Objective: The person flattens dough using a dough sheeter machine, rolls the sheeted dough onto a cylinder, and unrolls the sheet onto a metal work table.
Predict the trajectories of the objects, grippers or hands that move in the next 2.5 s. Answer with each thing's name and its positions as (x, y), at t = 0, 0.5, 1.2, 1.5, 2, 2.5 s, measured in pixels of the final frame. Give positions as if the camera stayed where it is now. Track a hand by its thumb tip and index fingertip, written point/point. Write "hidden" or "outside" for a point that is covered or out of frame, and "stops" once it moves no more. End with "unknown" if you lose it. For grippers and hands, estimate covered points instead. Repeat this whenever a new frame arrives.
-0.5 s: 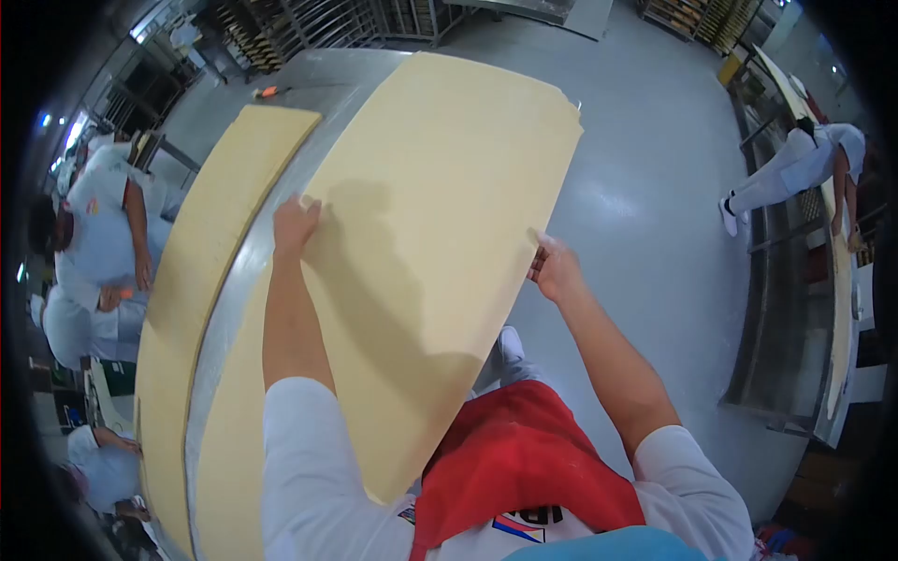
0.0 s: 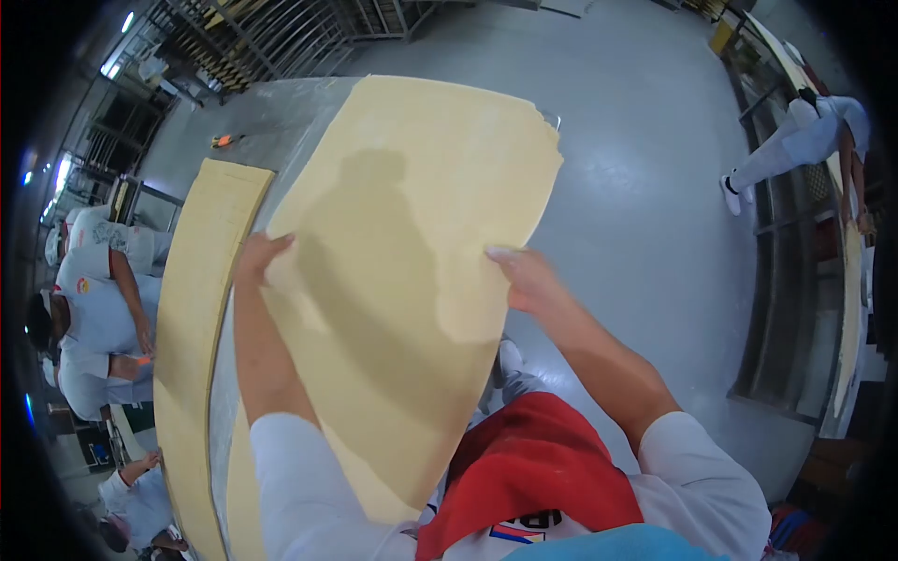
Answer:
wide pale yellow dough sheet: (390, 273) (374, 305) (388, 308) (376, 321) (342, 424) (348, 408)
left hand: (290, 240)/(273, 242) (262, 291)/(251, 289) (245, 275)/(236, 275) (232, 324)/(227, 320) (263, 380)/(240, 371) (226, 388)/(209, 378)
right hand: (491, 253)/(476, 244) (501, 305)/(480, 307) (490, 224)/(483, 227) (504, 272)/(495, 268) (450, 439)/(444, 419) (413, 462)/(406, 452)

